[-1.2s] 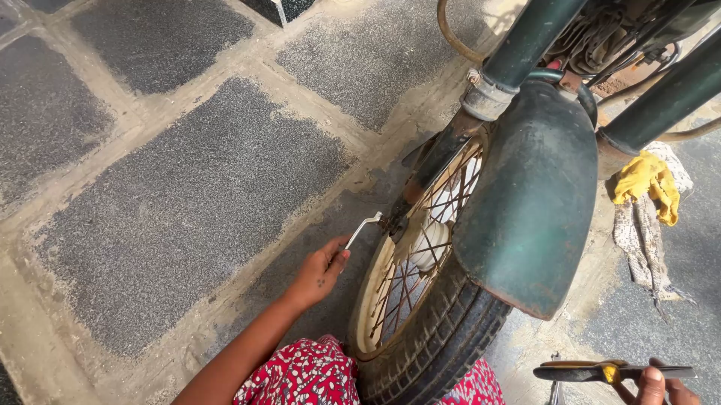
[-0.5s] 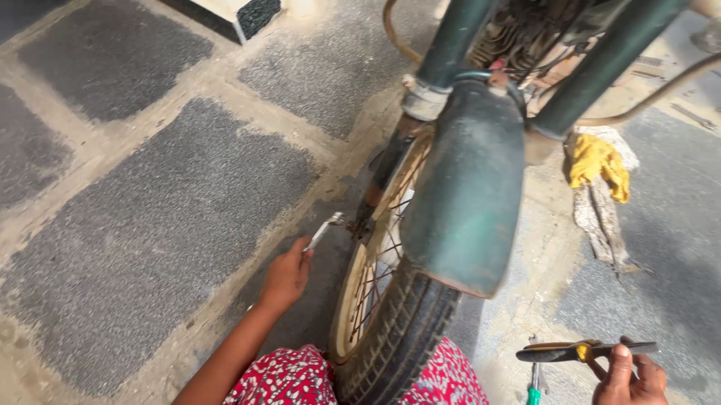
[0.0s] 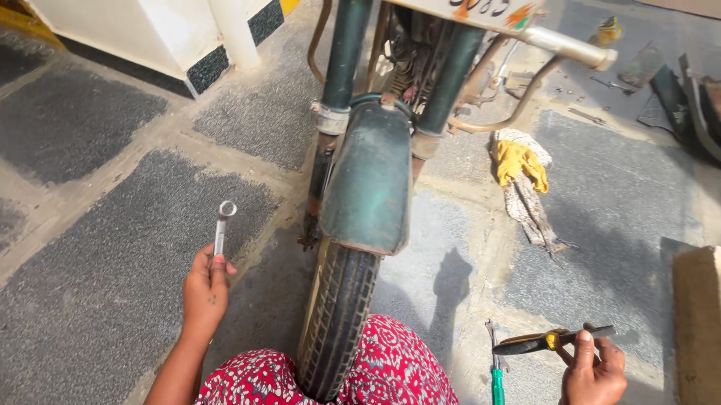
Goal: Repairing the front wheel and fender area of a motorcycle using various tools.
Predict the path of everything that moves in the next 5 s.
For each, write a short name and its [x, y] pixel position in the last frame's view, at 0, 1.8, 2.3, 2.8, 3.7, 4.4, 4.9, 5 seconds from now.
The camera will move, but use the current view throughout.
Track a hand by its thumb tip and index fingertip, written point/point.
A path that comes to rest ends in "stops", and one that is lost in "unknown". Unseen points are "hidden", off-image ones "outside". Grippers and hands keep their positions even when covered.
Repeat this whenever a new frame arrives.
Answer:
silver double-ended ring spanner: [220, 242] outside outside outside [466, 339] [457, 356] stops
yellow and black handled pliers: [551, 340] hidden hidden hidden outside stops
left hand: [220, 259]/[220, 247] outside outside [466, 304]/[459, 255] [381, 259]/[340, 221] [373, 268]/[335, 255] [380, 272]/[336, 243] [383, 275]/[339, 236]

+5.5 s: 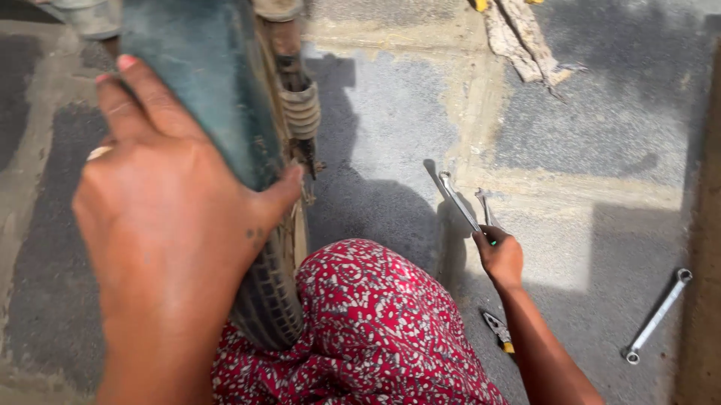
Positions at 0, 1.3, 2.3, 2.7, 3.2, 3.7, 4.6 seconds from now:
silver double-ended ring spanner: [465, 211] hidden hidden hidden [380, 170] [383, 197] hidden
left hand: [286, 178]/[102, 59] [287, 174]/[101, 60] [284, 172]/[104, 63] [294, 171]/[115, 62] [291, 171]/[111, 62] [291, 177]/[110, 67] [291, 175]/[117, 65]
right hand: [474, 233]/[480, 229] [358, 225]/[358, 218] [339, 163]/[349, 154] [355, 128]/[351, 110] [378, 180]/[389, 171] [373, 209]/[372, 201] [325, 181]/[340, 166]

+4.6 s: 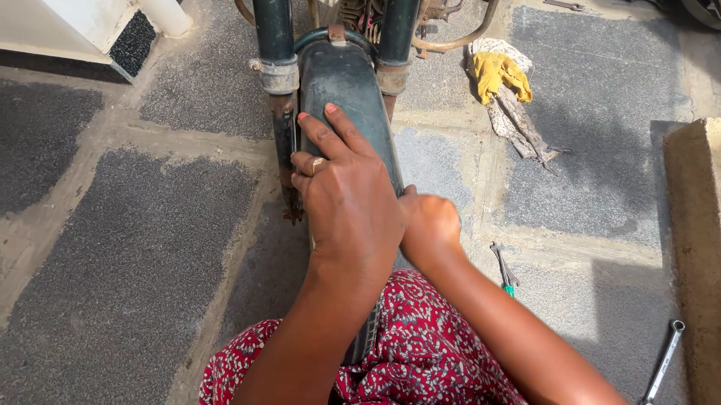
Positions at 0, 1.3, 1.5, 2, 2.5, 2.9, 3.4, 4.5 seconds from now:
silver double-ended ring spanner: hidden [457, 252] [467, 240] [503, 217] [505, 217] [503, 216] [482, 226] [435, 239]
right hand: [397, 211]/[407, 201] [465, 262]/[448, 266] [470, 253]/[457, 250] [482, 222]/[483, 214] [484, 222]/[485, 213] [478, 223]/[479, 214] [467, 224]/[465, 221] [453, 263]/[447, 228]

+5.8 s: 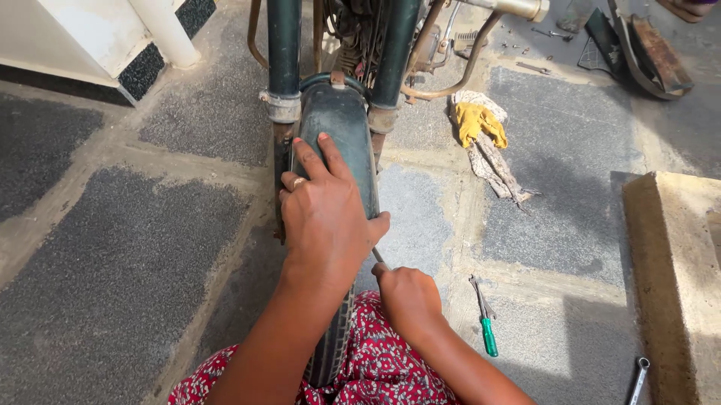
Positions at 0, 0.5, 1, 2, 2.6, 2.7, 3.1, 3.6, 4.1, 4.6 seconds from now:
silver double-ended ring spanner: [383, 264] [399, 257] [412, 252] [462, 306] [464, 311] [464, 312] [465, 314] [469, 315] [478, 320] [505, 346]
right hand: [393, 287]/[382, 272] [384, 245]/[383, 232] [431, 251]/[424, 251] [466, 316]/[466, 313] [467, 320]/[467, 317] [467, 321]/[467, 318] [468, 323]/[467, 320] [473, 325]/[472, 322] [483, 332]/[479, 328] [509, 356]/[506, 351]

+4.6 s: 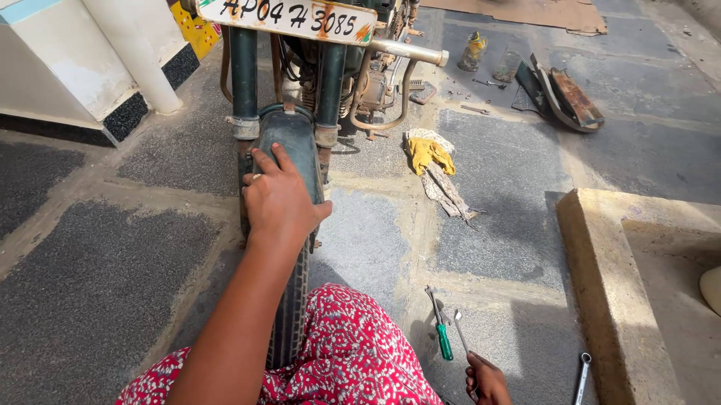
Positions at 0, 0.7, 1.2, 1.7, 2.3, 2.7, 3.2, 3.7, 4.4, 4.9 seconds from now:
silver double-ended ring spanner: [465, 347] [468, 351] [473, 353] [500, 366] [539, 378] [527, 365] [557, 375] [588, 386] [591, 378] [594, 369]
left hand: [329, 209]/[270, 144] [328, 208]/[269, 145] [328, 210]/[270, 146] [292, 215]/[257, 192] [280, 218]/[255, 209] [327, 214]/[274, 149] [336, 218]/[281, 154] [338, 217]/[281, 155] [334, 214]/[274, 152] [334, 200]/[259, 151]
right hand: [468, 355]/[467, 352] [470, 358]/[468, 357] [471, 360]/[473, 368] [492, 377]/[494, 384] [531, 391]/[531, 396] [522, 379]/[520, 382] [548, 390]/[546, 389] [576, 402]/[579, 404] [607, 340]/[616, 336] unknown

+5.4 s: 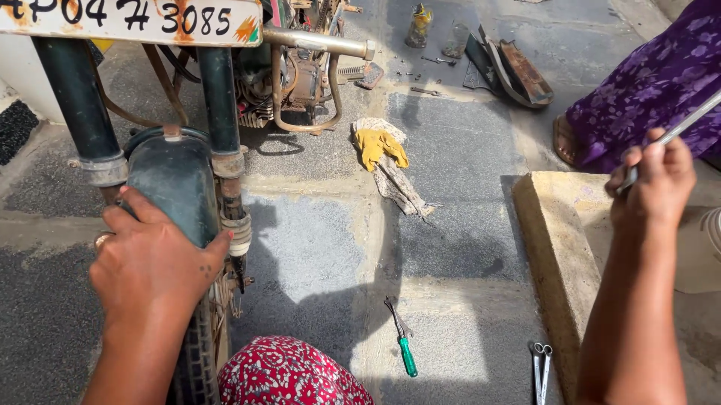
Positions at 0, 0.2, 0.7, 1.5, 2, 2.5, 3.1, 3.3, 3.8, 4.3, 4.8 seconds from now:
long silver offset ring spanner: [674, 133] [607, 148] [398, 250] [305, 282] [301, 293] [285, 311] [280, 321] [282, 321] [291, 325] [291, 324] [303, 322]
left hand: [228, 238]/[114, 188] [233, 235]/[120, 187] [239, 231]/[126, 177] [236, 221]/[137, 167] [235, 221]/[139, 167] [232, 221]/[141, 165] [240, 218]/[144, 164] [240, 217]/[143, 166] [244, 213]/[148, 160] stops
right hand: [656, 138]/[653, 132] [570, 198]/[568, 192] [410, 249]/[406, 241] [321, 292]/[324, 284] [313, 297]/[317, 294] [304, 319]/[303, 320] [295, 318]/[296, 317] [295, 321]/[298, 309] [308, 359]/[307, 357] [305, 350]/[318, 354] [321, 355]/[331, 352]

